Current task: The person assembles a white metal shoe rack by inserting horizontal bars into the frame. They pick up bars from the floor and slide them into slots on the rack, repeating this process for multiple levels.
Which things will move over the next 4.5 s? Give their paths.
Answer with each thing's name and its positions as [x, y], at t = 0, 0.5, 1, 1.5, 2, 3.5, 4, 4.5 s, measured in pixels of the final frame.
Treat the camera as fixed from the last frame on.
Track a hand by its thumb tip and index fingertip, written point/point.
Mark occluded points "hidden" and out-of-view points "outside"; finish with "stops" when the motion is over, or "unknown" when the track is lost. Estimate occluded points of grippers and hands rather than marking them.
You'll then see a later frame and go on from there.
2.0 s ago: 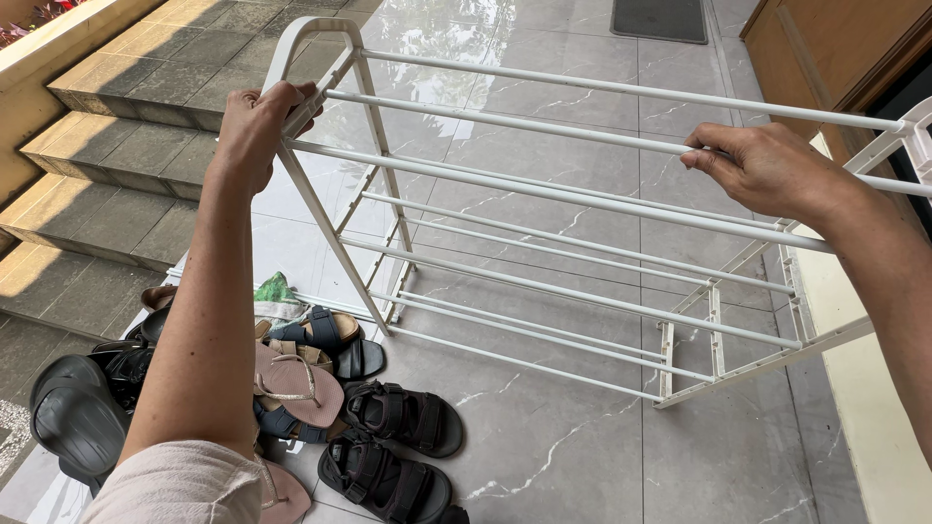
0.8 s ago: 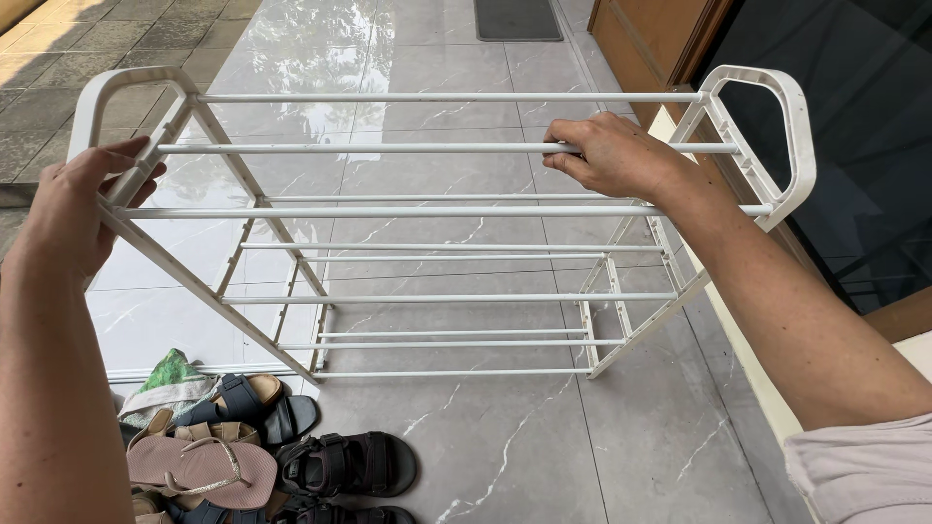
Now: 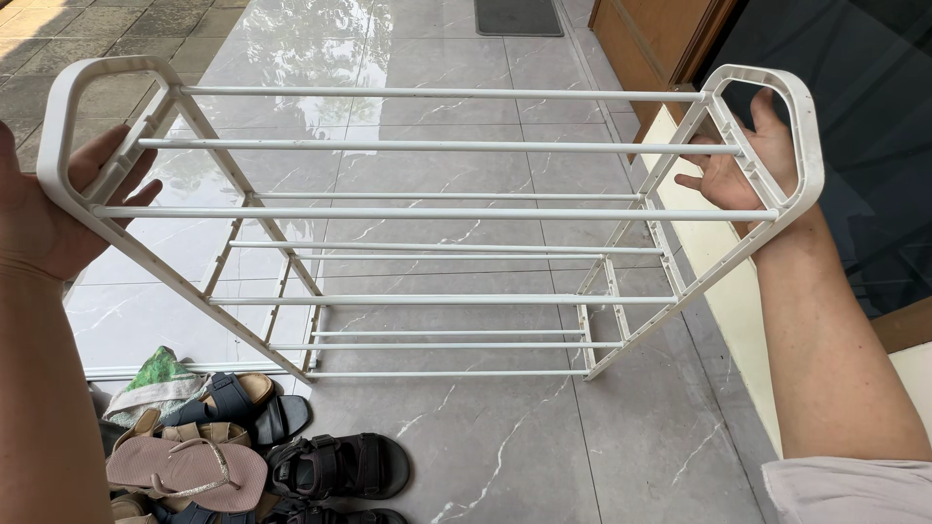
left hand: outside/[125, 134] outside/[134, 139] outside/[118, 134] outside/[109, 133] [56, 99]/[119, 134] [137, 119]/[151, 143] [143, 127]/[162, 151] [155, 130]/[176, 151]
right hand: [769, 92]/[693, 104] [738, 108]/[698, 120] [695, 153]/[681, 143] [725, 111]/[688, 125] [632, 95]/[634, 59] [375, 159]/[410, 178] [388, 155]/[420, 175] [385, 149]/[412, 171]

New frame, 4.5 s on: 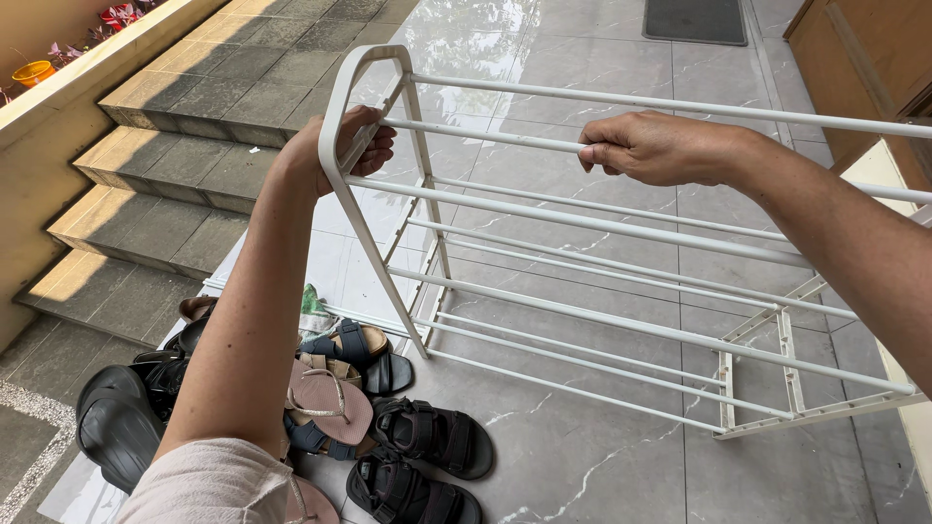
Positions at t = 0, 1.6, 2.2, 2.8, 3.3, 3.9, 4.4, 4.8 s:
white shoe rack frame: [626, 274] [598, 258] [608, 262] [618, 268] [620, 274] [620, 274] [617, 271] [604, 259]
left hand: [377, 109]/[385, 130] [371, 112]/[359, 94] [341, 72]/[356, 77] [351, 70]/[361, 65] [322, 86]/[352, 84] [312, 90]/[347, 88] [304, 88]/[343, 94] [296, 63]/[347, 94]

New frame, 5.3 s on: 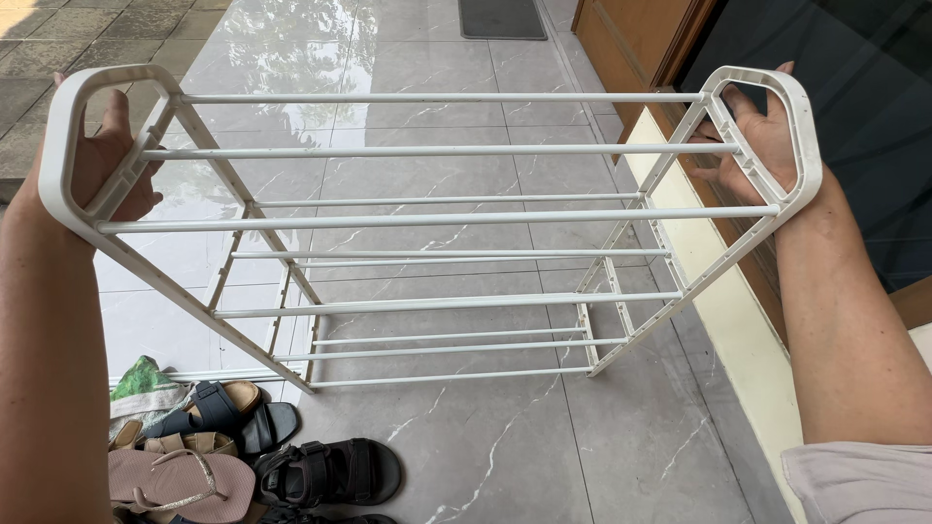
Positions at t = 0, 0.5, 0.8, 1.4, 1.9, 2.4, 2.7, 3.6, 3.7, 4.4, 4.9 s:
white metal bar: [449, 150] [449, 150] [449, 150] [449, 150] [449, 150] [426, 203] [432, 169] [445, 143] [446, 144] [452, 138] [454, 110]
left hand: [63, 84]/[139, 114] [63, 86]/[134, 113] [55, 83]/[129, 110] [32, 131]/[165, 123] [278, 81]/[261, 38] [561, 244]/[542, 224] [589, 202]/[577, 197] [611, 148]/[605, 155] [616, 150]/[611, 159] [605, 140]/[588, 154] [606, 107]/[585, 96]
right hand: [797, 68]/[702, 88] [798, 70]/[695, 87] [811, 68]/[685, 95] [807, 149]/[726, 156] [796, 139]/[723, 162] [763, 141]/[735, 137] [761, 142]/[733, 130] [768, 140]/[728, 125] [769, 138]/[728, 124] [800, 146]/[762, 133] [688, 151]/[717, 142]

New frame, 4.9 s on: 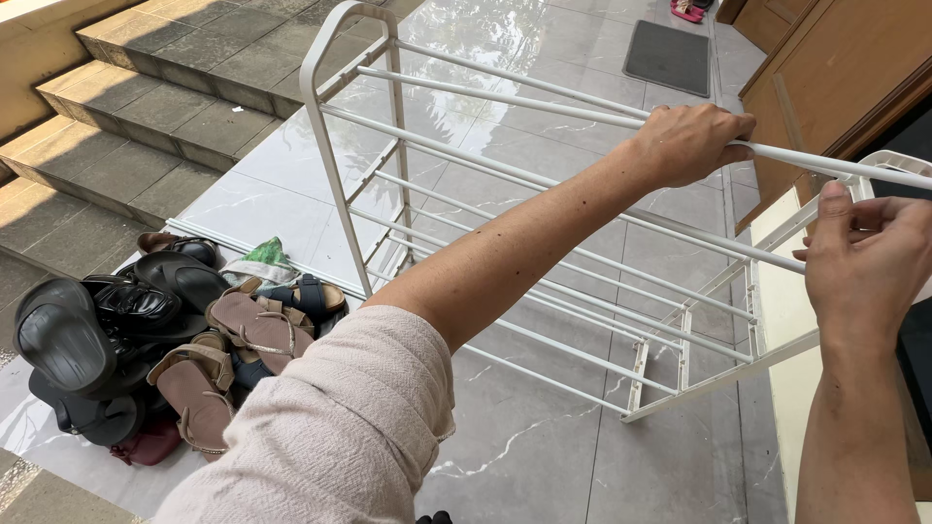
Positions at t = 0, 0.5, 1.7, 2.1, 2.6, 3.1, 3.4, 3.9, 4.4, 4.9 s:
white metal bar: [604, 118] [594, 138] [574, 135] [570, 135] [573, 140] [574, 139] [571, 140] [574, 140] [572, 139] [600, 131]
left hand: [750, 156]/[732, 142] [694, 185]/[690, 169] [869, 220]/[900, 220] [852, 219]/[887, 219] [845, 223]/[867, 228] [843, 219]/[857, 220] [841, 223]/[853, 218] [839, 215]/[850, 216] [839, 217]/[853, 216] [850, 216]/[870, 197]
right hand: [825, 216]/[862, 219] [797, 211]/[830, 189] [913, 261]/[894, 223] [913, 269]/[905, 231] [911, 268]/[901, 232] [906, 265]/[922, 225] [905, 263]/[914, 224] [903, 263]/[909, 228] [898, 252]/[900, 225] [899, 258]/[896, 224]

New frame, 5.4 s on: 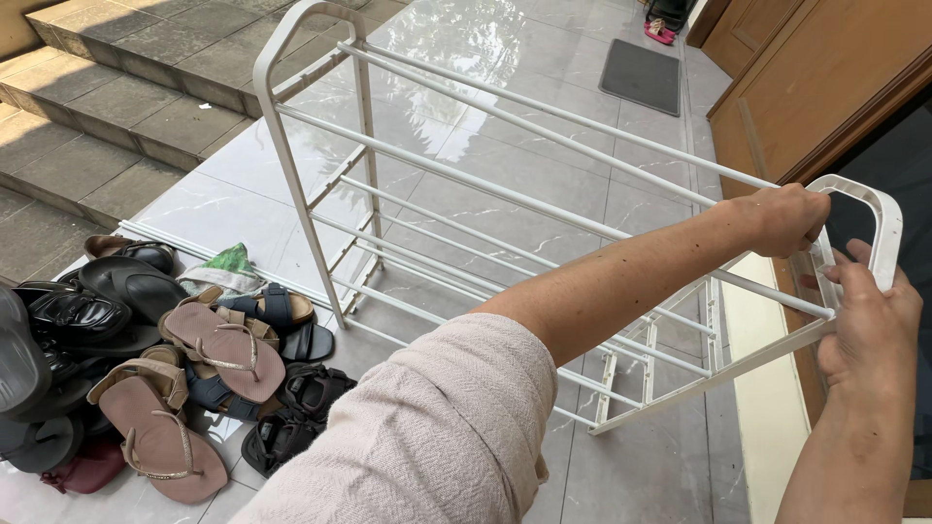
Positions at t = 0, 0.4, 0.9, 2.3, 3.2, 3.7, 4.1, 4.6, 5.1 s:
white metal bar: [561, 140] [559, 150] [560, 150] [566, 152] [561, 152] [593, 156] [580, 153] [570, 167] [570, 167]
white shoe rack frame: [524, 259] [525, 258] [535, 267] [537, 270] [540, 270] [531, 259] [523, 261] [525, 264] [530, 263]
left hand: [794, 242]/[801, 239] [789, 240]/[841, 232] [803, 244]/[823, 227] [305, 37]/[320, 76] [315, 45]/[330, 87] [319, 58]/[295, 43] [315, 66]/[306, 75] [302, 21]/[313, 60] [270, 3]/[327, 62]
right hand: [835, 270]/[861, 242] [734, 162]/[758, 123] [521, 159]/[527, 144] [527, 154]/[534, 171] [529, 158]/[535, 176] [553, 177]/[565, 160] [619, 193]/[615, 170] [924, 200]/[890, 193] [911, 215]/[814, 206]

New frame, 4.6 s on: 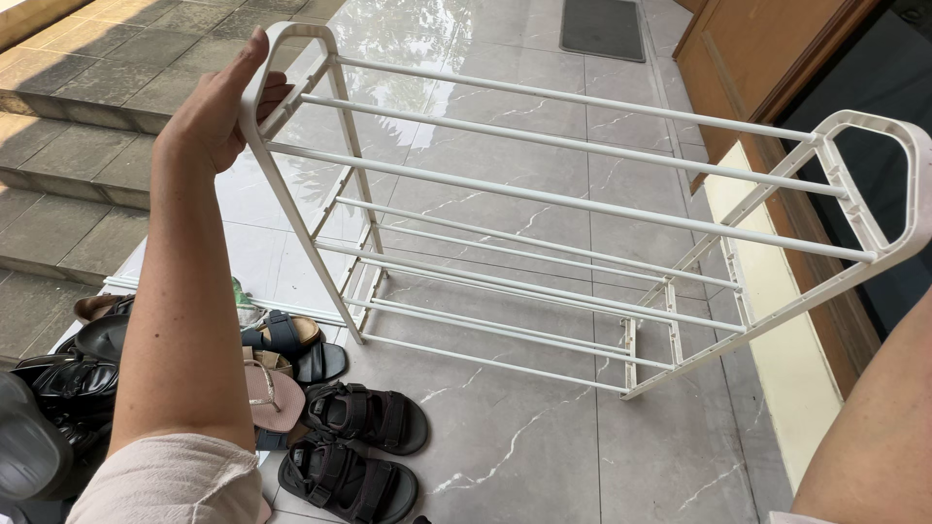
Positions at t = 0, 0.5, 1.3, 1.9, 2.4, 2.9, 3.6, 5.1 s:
white metal bar: [561, 141] [561, 141] [561, 141] [561, 141] [561, 141] [556, 167] [542, 134] [572, 132]
left hand: [259, 36]/[277, 74] [222, 22]/[291, 72] [250, 36]/[319, 79] [275, 54]/[326, 84] [317, 79]/[319, 89] [322, 78]/[327, 90] [319, 73]/[330, 103] [328, 84]/[320, 113]
right hand: [919, 115]/[883, 112] [907, 132]/[808, 138] [838, 156]/[804, 166] [851, 151]/[805, 155] [645, 139]/[655, 94] [503, 181]/[515, 185] [497, 136]/[520, 161] [487, 132]/[504, 147]

